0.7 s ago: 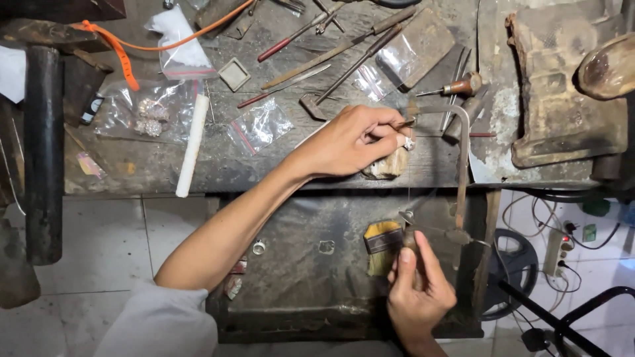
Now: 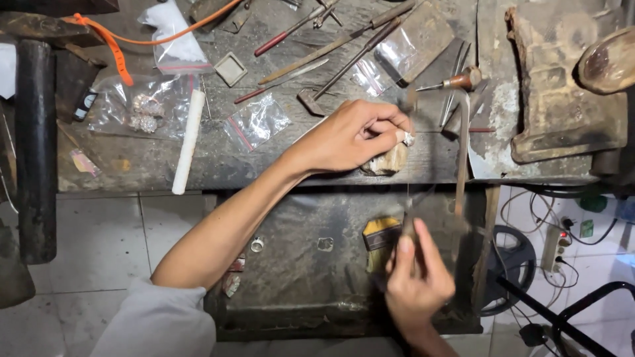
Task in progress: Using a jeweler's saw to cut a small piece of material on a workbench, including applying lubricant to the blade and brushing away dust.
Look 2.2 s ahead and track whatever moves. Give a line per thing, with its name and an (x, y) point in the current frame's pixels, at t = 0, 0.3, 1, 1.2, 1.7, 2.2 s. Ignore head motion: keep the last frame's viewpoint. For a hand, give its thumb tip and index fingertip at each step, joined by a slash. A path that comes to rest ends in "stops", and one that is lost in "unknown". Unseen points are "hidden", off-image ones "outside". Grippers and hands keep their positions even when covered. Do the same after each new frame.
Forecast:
jeweler's saw: (437, 177) (437, 183) (438, 163) (436, 187) (435, 167) (439, 172)
left hand: (398, 134)/(412, 135) (398, 133)/(403, 143) (396, 134)/(410, 138) (403, 133)/(378, 144) (399, 132)/(411, 137) (398, 132)/(413, 136)
right hand: (406, 241)/(419, 222) (404, 246)/(419, 226) (406, 227)/(420, 208) (403, 248)/(417, 228) (400, 235)/(416, 215) (414, 234)/(429, 220)

